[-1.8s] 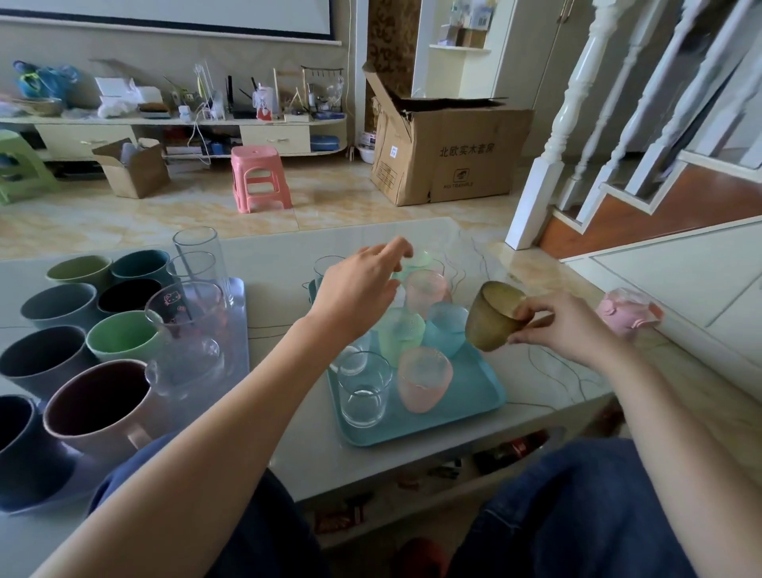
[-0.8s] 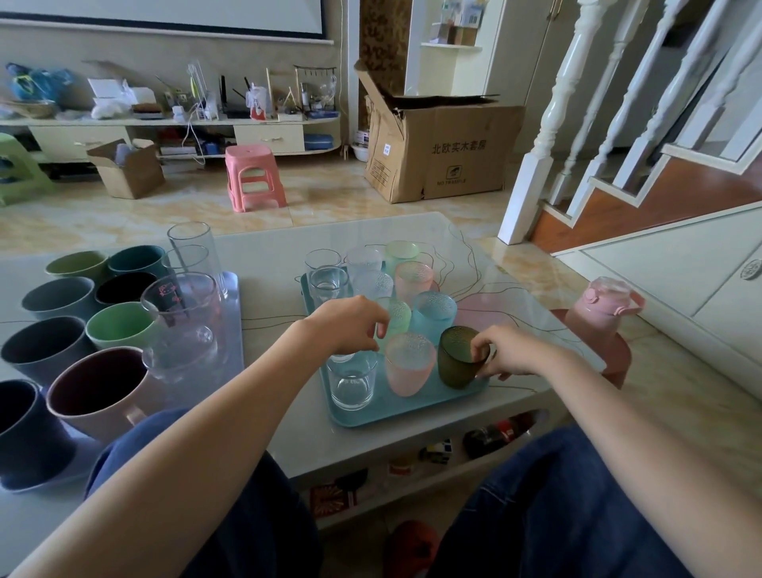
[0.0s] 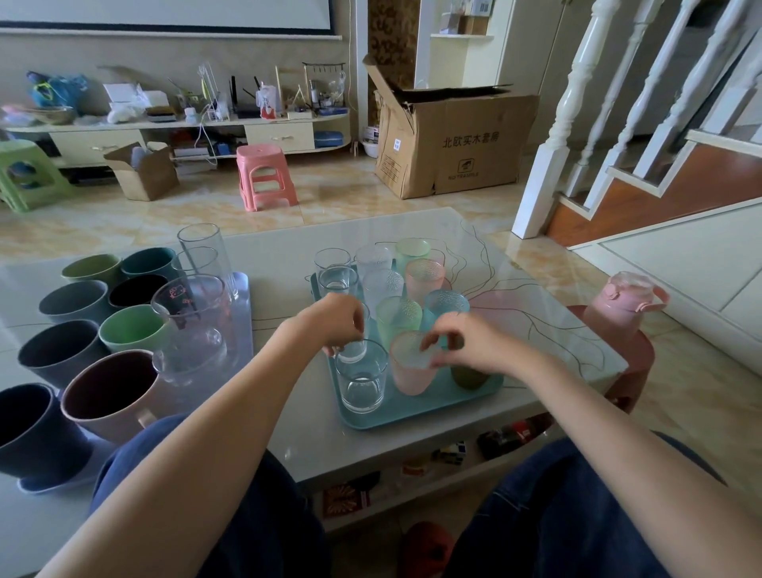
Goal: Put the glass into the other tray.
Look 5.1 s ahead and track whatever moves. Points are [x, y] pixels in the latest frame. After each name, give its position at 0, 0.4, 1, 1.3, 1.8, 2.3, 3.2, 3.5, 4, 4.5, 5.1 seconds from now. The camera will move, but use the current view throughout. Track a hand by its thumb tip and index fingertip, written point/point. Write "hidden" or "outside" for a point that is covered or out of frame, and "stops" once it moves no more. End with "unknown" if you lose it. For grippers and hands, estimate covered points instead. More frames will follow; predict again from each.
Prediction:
dark olive glass: [469, 373] [469, 373] [469, 373] [469, 373] [469, 373] [430, 327] [438, 332] stops
teal tray: [405, 352] [408, 349] [384, 329] [381, 324] stops
short clear glass: [362, 377] [362, 377] [362, 377] [362, 377] [362, 377] [329, 347] [328, 354] stops
left hand: [351, 330]/[355, 335] [325, 375]/[321, 391] [314, 358]/[313, 368] [310, 353]/[309, 363] [307, 292]/[296, 322] [304, 335]/[322, 331] [268, 283]/[288, 282] [275, 255]/[284, 257] [285, 240]/[297, 246] [293, 246]/[307, 247] [298, 243]/[310, 244]
right hand: [425, 360]/[420, 350] [509, 368]/[503, 368] [464, 349]/[465, 358] [458, 340]/[463, 348] [438, 279]/[444, 294] [436, 305]/[436, 309] [453, 248]/[447, 259] [433, 227]/[425, 234] [419, 223]/[397, 230] [417, 223]/[393, 230] [415, 230]/[387, 234]

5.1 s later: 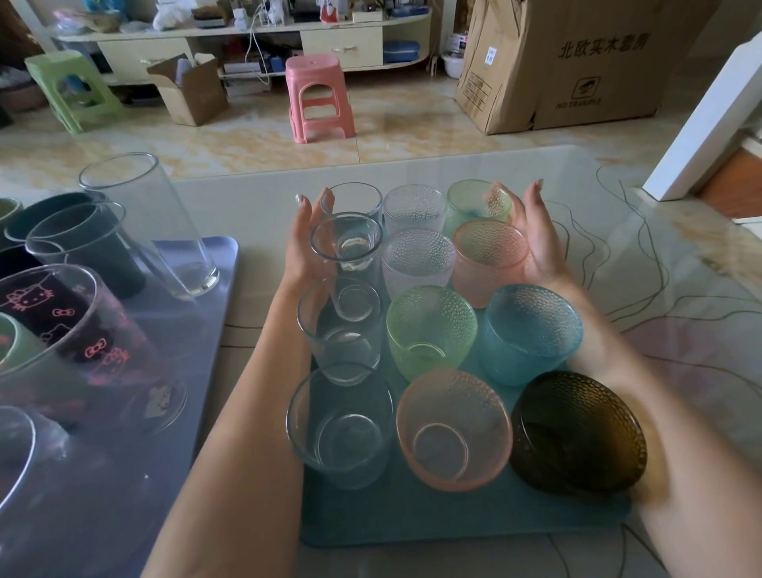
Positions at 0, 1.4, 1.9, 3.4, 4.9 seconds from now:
dark olive glass: [577, 434] [567, 427] [557, 423] [552, 437] [568, 370]
teal tray: [448, 375] [448, 375] [448, 375] [448, 375] [458, 346]
short clear glass: [342, 425] [348, 419] [347, 420] [336, 450] [387, 404]
left hand: [312, 198]/[339, 198] [283, 235]/[315, 233] [277, 247]/[323, 237] [290, 402]/[316, 383] [328, 426]/[328, 456]
right hand: [532, 186]/[473, 191] [573, 229]/[515, 229] [582, 241]/[521, 242] [595, 396]/[564, 405] [636, 407]/[631, 387]

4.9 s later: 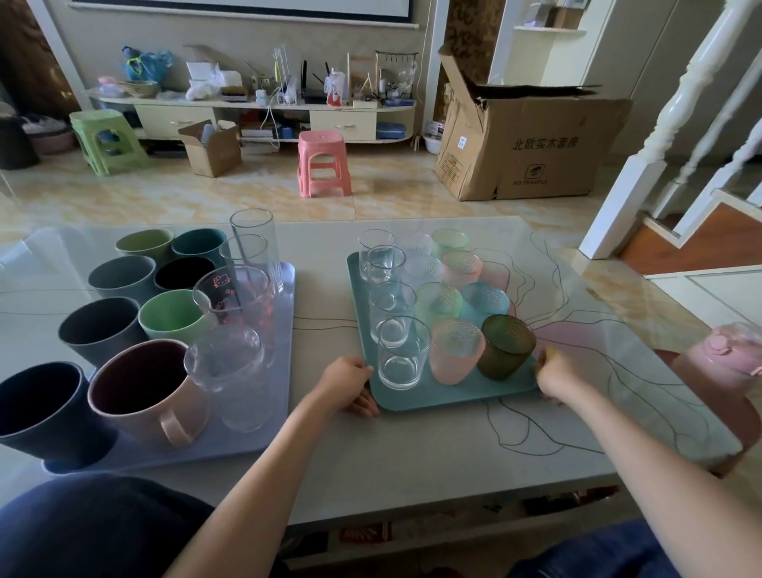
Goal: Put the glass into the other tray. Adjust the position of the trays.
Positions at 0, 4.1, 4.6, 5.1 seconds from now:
teal tray: [441, 331] [458, 326] stops
dark blue ribbed cup: [50, 415] [50, 415] [71, 411] [89, 408]

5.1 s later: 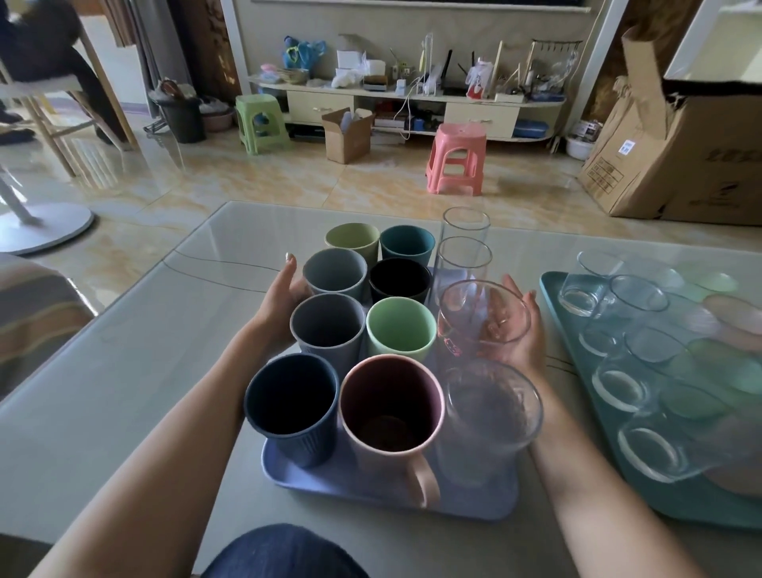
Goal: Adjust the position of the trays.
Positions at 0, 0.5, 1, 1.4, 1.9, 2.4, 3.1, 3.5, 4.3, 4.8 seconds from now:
left hand: [293, 263]/[345, 300] [263, 312]/[324, 331] [263, 318]/[321, 337] [273, 267]/[280, 269] [335, 243]/[331, 250] [327, 241]/[328, 247] [325, 238]/[325, 259] [310, 273]/[312, 281] [304, 281]/[282, 323] [264, 391]/[285, 390]
right hand: [518, 288]/[503, 276] [546, 358]/[503, 340] [520, 362]/[482, 342] [586, 278]/[552, 263] [507, 239]/[492, 235] [497, 247]/[484, 241] [511, 276]/[485, 268] [515, 277]/[484, 283] [502, 318]/[475, 332] [587, 379]/[580, 377]

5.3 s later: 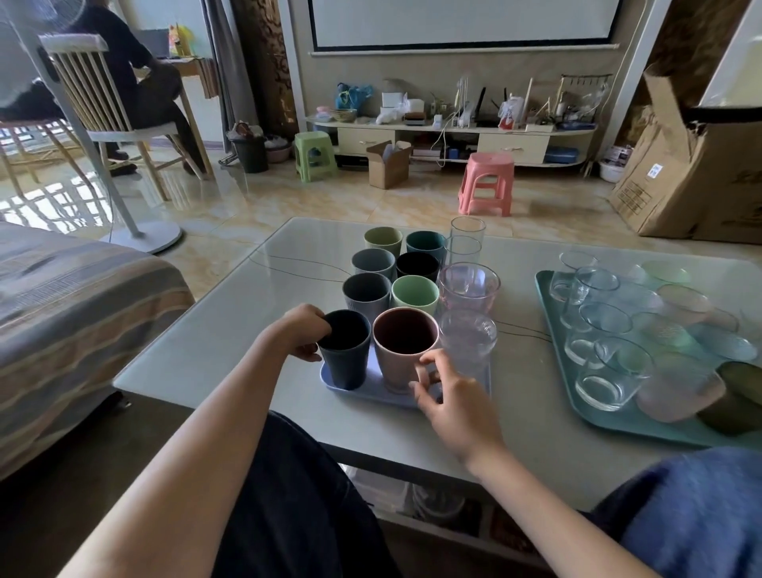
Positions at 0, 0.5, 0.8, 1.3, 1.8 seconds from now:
left hand: [319, 334]/[329, 338] [319, 328]/[334, 326] [327, 329]/[331, 333] [295, 343]/[299, 347] [328, 383]/[329, 370]
right hand: [412, 379]/[418, 360] [406, 385]/[408, 366] [405, 385]/[410, 366] [518, 354]/[510, 375] [482, 392]/[491, 416]

